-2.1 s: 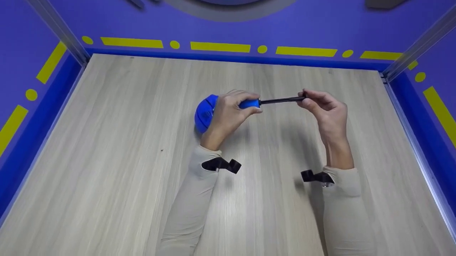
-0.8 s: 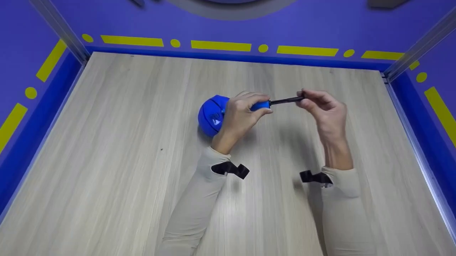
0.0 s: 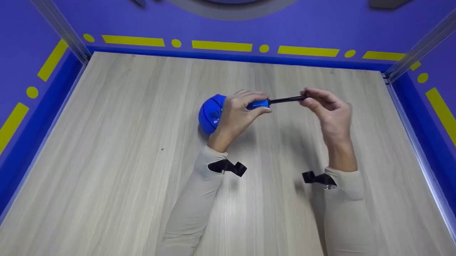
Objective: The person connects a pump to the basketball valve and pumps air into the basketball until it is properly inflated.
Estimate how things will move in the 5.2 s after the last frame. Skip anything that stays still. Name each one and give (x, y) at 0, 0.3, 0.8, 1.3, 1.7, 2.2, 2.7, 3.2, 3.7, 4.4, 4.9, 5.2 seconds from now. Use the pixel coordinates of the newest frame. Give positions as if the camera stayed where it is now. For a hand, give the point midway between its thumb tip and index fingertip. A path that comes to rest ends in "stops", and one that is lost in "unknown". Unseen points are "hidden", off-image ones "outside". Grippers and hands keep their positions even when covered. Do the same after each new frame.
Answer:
small blue basketball: (217, 114) (216, 115) (219, 116) (218, 115) (218, 116) (218, 115) (217, 116) (219, 116) (219, 116) (225, 118) (228, 117) (229, 116)
blue hand pump with black plunger: (257, 105) (256, 105) (260, 107) (258, 105) (260, 106) (259, 105) (256, 105) (261, 107) (260, 107) (264, 104) stops
left hand: (272, 106) (272, 107) (276, 108) (274, 106) (276, 107) (276, 106) (273, 106) (277, 108) (275, 108) (266, 101) (247, 100) (239, 102)
right hand: (308, 99) (310, 99) (284, 105) (320, 96) (293, 102) (300, 101) (305, 99) (284, 104) (284, 104) (290, 102) stops

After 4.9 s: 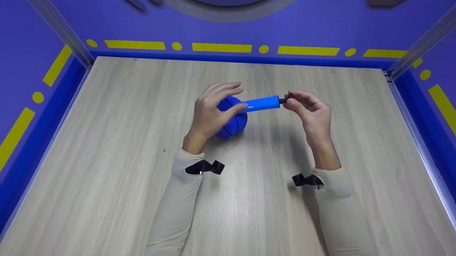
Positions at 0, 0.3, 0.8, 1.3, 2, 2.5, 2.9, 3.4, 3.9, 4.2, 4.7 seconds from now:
blue hand pump with black plunger: (266, 103) (267, 103) (269, 103) (270, 103) (271, 104) (273, 106) (276, 113) stops
left hand: (247, 101) (239, 102) (239, 107) (243, 112) (244, 113) (245, 115) (248, 118) stops
right hand: (291, 101) (293, 100) (295, 100) (296, 99) (297, 99) (300, 101) (293, 106) (277, 120) stops

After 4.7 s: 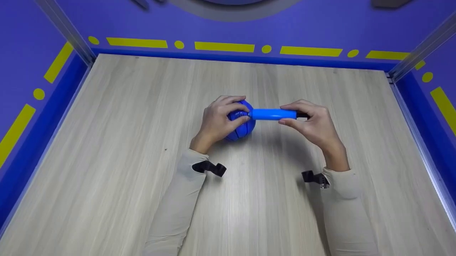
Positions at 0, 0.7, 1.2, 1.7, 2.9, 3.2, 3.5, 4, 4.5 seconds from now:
blue hand pump with black plunger: (281, 114) (283, 114) (284, 115) (286, 115) (317, 98) (321, 98) (319, 101) (305, 108) (299, 113)
right hand: (283, 118) (285, 118) (286, 119) (288, 119) (323, 101) (326, 101) (324, 104) (311, 111) (304, 116)

